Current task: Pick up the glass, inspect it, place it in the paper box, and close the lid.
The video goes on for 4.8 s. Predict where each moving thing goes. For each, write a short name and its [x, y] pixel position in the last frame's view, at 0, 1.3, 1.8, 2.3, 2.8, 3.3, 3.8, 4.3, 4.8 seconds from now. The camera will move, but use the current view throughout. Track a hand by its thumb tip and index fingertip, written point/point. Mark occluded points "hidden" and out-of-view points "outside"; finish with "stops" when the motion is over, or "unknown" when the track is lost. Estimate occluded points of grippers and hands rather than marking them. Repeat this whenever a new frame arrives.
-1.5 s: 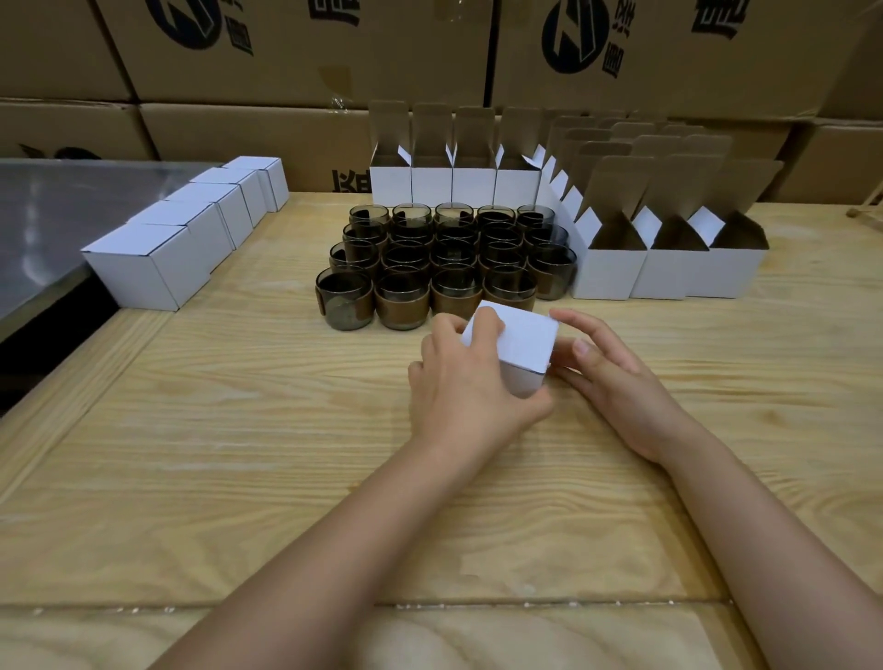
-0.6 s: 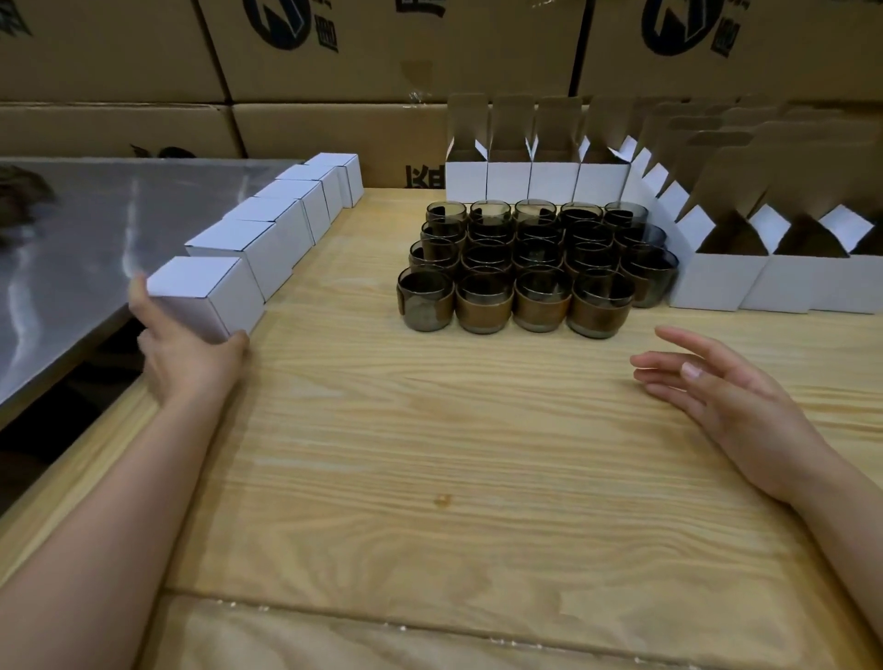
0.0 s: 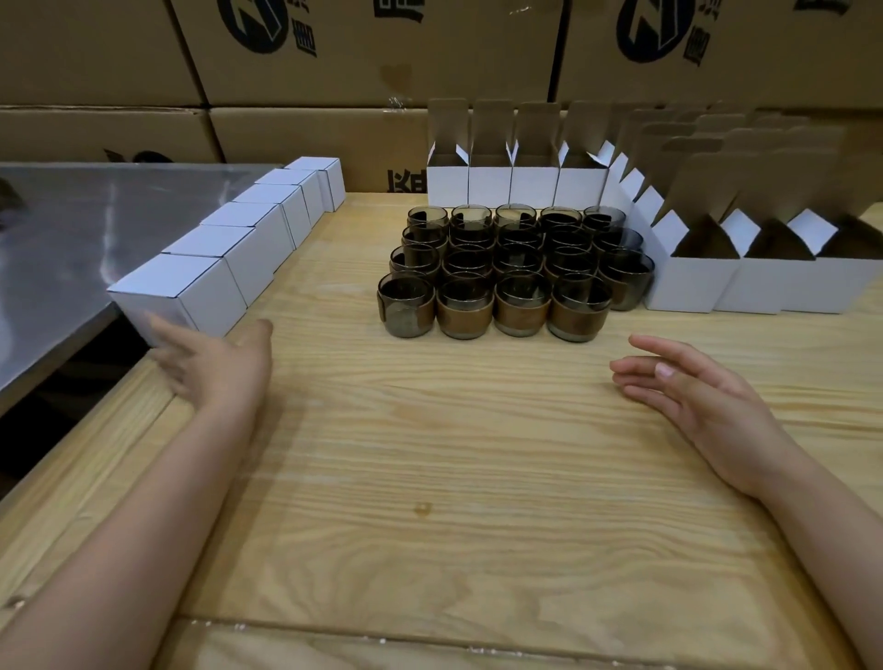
smoked glass with brown sleeve: [578, 308] [568, 343] [553, 348] [567, 355] [563, 364] [542, 342] [551, 343] [556, 338] [565, 350]
left hand: [261, 320]/[146, 316] [587, 408]/[521, 300] [560, 381]/[547, 305] [573, 387]/[567, 312] [582, 400]/[571, 320] [579, 386]/[542, 307] [556, 367]/[544, 301] [584, 377]/[538, 286] [596, 395]/[555, 282]
right hand: [659, 373]/[627, 342] [557, 337]/[577, 346] [525, 366]/[565, 297] [517, 358]/[571, 315] [585, 308]/[579, 331] [563, 343]/[556, 297] [523, 371]/[551, 298] [537, 349]/[560, 300] [601, 311]/[538, 325]

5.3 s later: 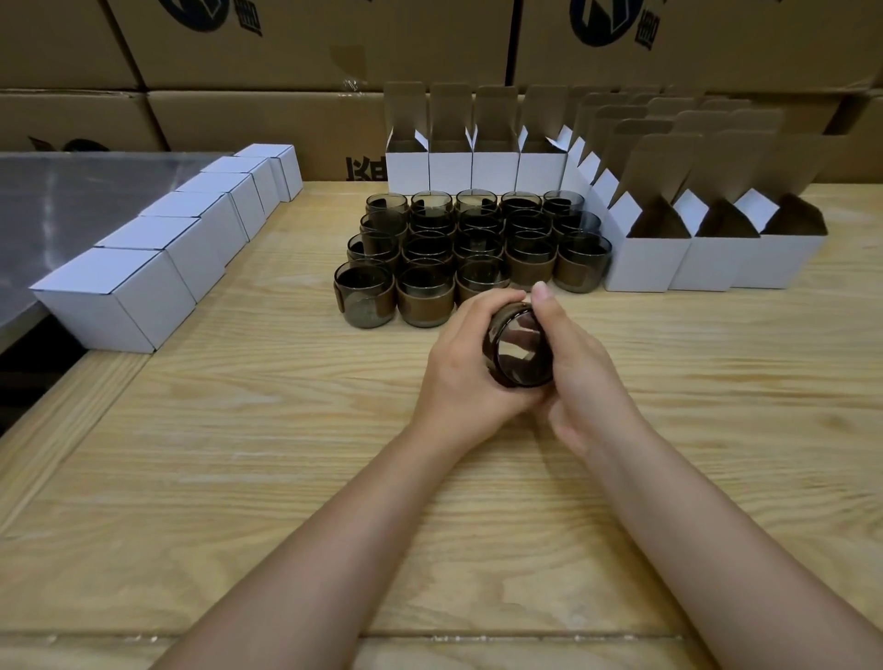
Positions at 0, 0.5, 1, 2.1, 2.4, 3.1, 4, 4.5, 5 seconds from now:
smoked glass with brown sleeve: [520, 344] [518, 338] [507, 332] [504, 325] [508, 320] [501, 329] [504, 302] [515, 307] [518, 289]
left hand: [547, 376]/[522, 297] [539, 376]/[520, 301] [548, 361]/[520, 292] [545, 354]/[503, 280] [538, 366]/[498, 274] [498, 306]/[524, 309] [483, 300]/[514, 303] [520, 311]/[509, 299] [516, 304]/[500, 294]
right hand: [534, 286]/[499, 311] [472, 356]/[502, 308] [535, 299]/[502, 287] [464, 359]/[506, 280] [471, 356]/[527, 261] [477, 369]/[508, 266] [496, 322]/[514, 293] [497, 327]/[536, 286] [546, 301]/[506, 294]

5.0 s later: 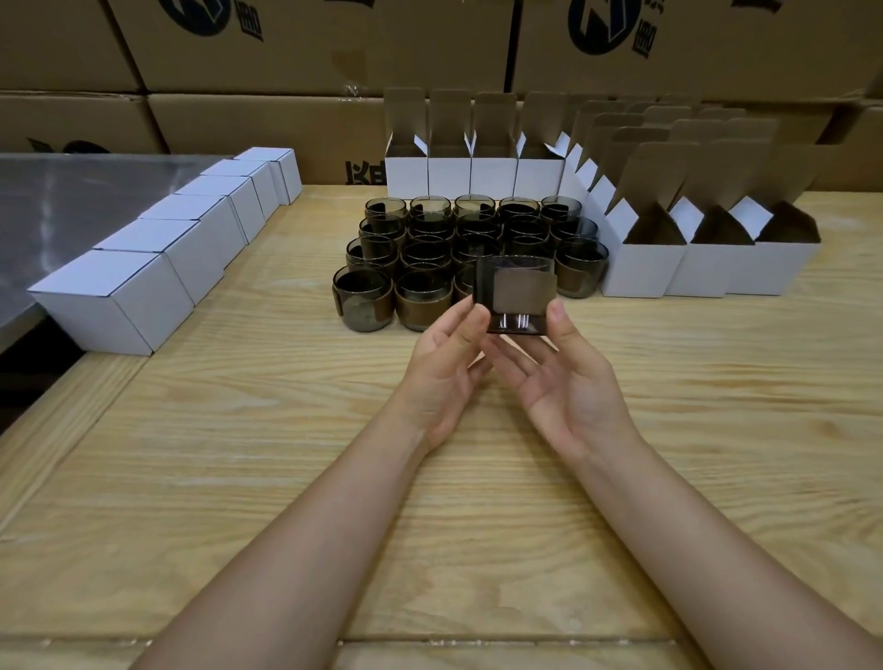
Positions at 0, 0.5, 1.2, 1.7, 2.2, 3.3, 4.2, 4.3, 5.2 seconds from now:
smoked glass with brown sleeve: [516, 294] [510, 296] [511, 300] [517, 305] [505, 312] [502, 318] [487, 318] [487, 320] [492, 337]
left hand: [514, 309]/[498, 299] [503, 323]/[499, 294] [499, 305]/[501, 300] [490, 317]/[489, 293] [497, 305]/[503, 311] [488, 306]/[504, 310] [475, 364]/[489, 280] [474, 366]/[489, 282] [516, 371]/[500, 317]
right hand: [543, 307]/[504, 299] [533, 309]/[538, 292] [555, 292]/[501, 301] [534, 305]/[526, 295] [543, 293]/[480, 312] [545, 294]/[511, 308] [494, 364]/[511, 291] [493, 366]/[511, 294] [505, 353]/[510, 308]

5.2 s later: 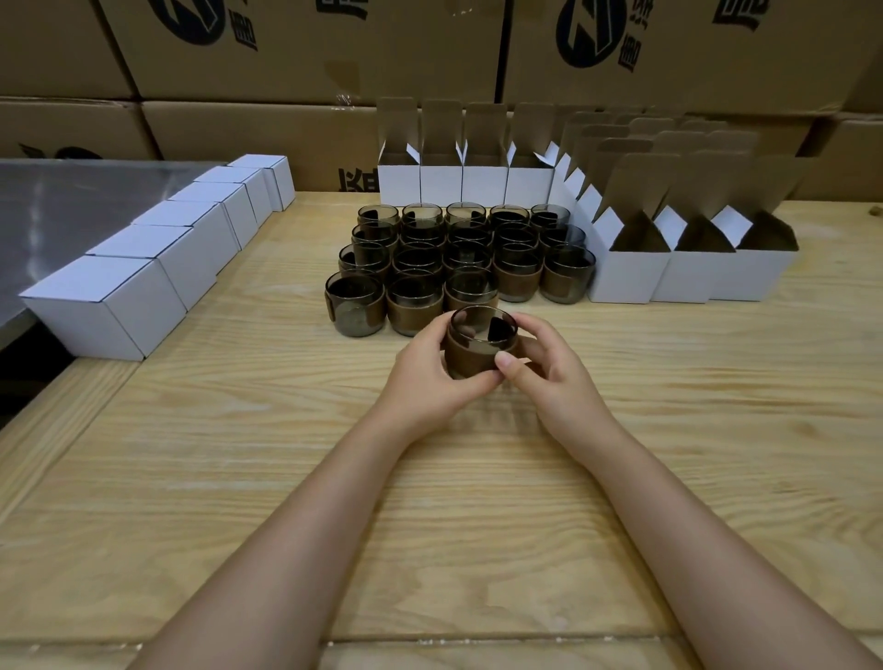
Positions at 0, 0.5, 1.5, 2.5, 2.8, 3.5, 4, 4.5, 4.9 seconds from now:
white paper box with tuck lid: [628, 267] [628, 267] [557, 348] [644, 320] [634, 335] [573, 391] [572, 389] [582, 390] [582, 393]
left hand: [505, 375]/[489, 322] [496, 368]/[436, 291] [510, 390]/[519, 298] [536, 394]/[545, 354] [549, 395]/[555, 351] [574, 407]/[552, 319] [572, 414]/[540, 323] [570, 407]/[510, 339] [572, 408]/[511, 339]
right hand: [495, 357]/[500, 313] [602, 282]/[607, 247] [550, 345]/[542, 333] [613, 349]/[626, 310] [655, 340]/[645, 320] [626, 312]/[614, 298] [631, 345]/[612, 342] [639, 348]/[629, 310] [627, 348]/[613, 266]

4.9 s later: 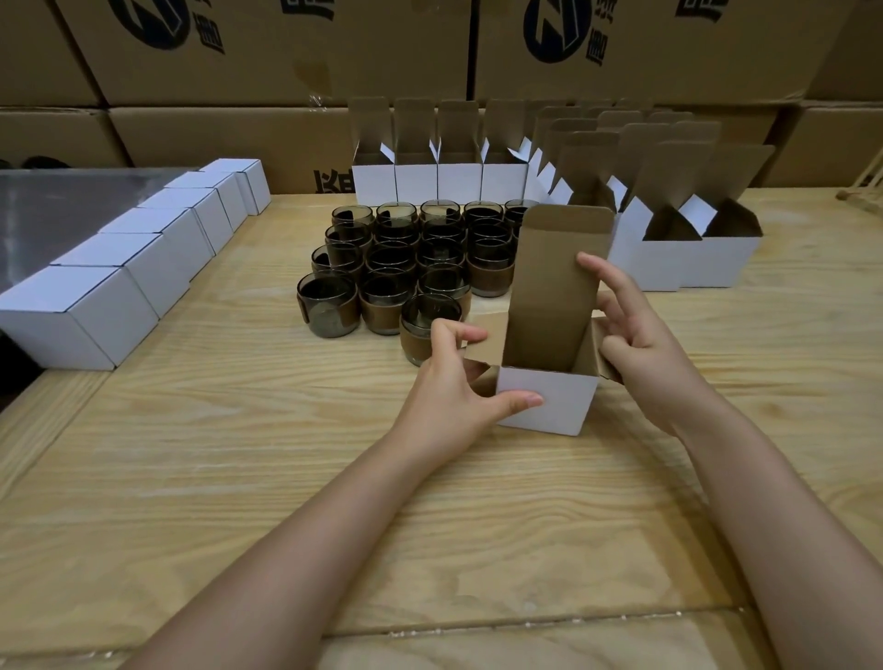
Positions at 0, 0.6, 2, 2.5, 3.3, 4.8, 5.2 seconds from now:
smoked glass with brown sleeve: [428, 327] [428, 327] [554, 315] [547, 347] [538, 360] [529, 356] [528, 360]
white paper box with tuck lid: [545, 383] [543, 380] [541, 391] [532, 389] stops
left hand: [540, 399]/[480, 333] [534, 394]/[481, 329] [545, 329]/[541, 308] [551, 358]/[531, 343] [541, 304]/[552, 307] [495, 334]/[500, 309] [493, 328]/[508, 317]
right hand: [595, 337]/[575, 257] [571, 334]/[560, 301] [581, 325]/[545, 299] [585, 329]/[541, 309] [581, 333]/[540, 308] [541, 328]/[569, 256] [563, 322]/[545, 324]

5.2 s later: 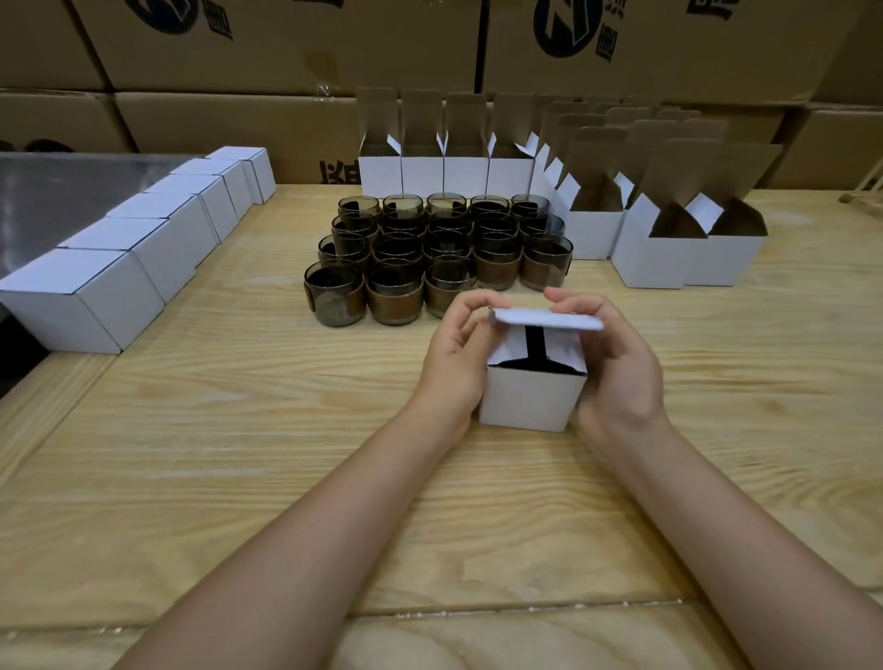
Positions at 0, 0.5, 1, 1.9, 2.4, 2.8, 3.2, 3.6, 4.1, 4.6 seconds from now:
white paper box with tuck lid: [534, 376] [528, 374] [528, 374] [526, 371] [524, 366] [527, 360] [442, 342] [177, 344] [33, 349] [22, 352]
left hand: [501, 319]/[516, 308] [503, 322]/[518, 321] [509, 317]/[518, 322] [500, 322]/[515, 329] [501, 349]/[498, 301] [579, 387]/[494, 281] [479, 388]/[400, 284] [219, 362]/[104, 322] [76, 369]/outside [278, 302]/[255, 264]
right hand: [570, 315]/[554, 315] [536, 349]/[522, 330] [533, 349]/[514, 324] [528, 352]/[507, 321] [550, 340]/[538, 281] [560, 343]/[541, 304] [523, 368]/[513, 308] [514, 385]/[506, 318] [519, 377]/[511, 317] [520, 372]/[502, 334]

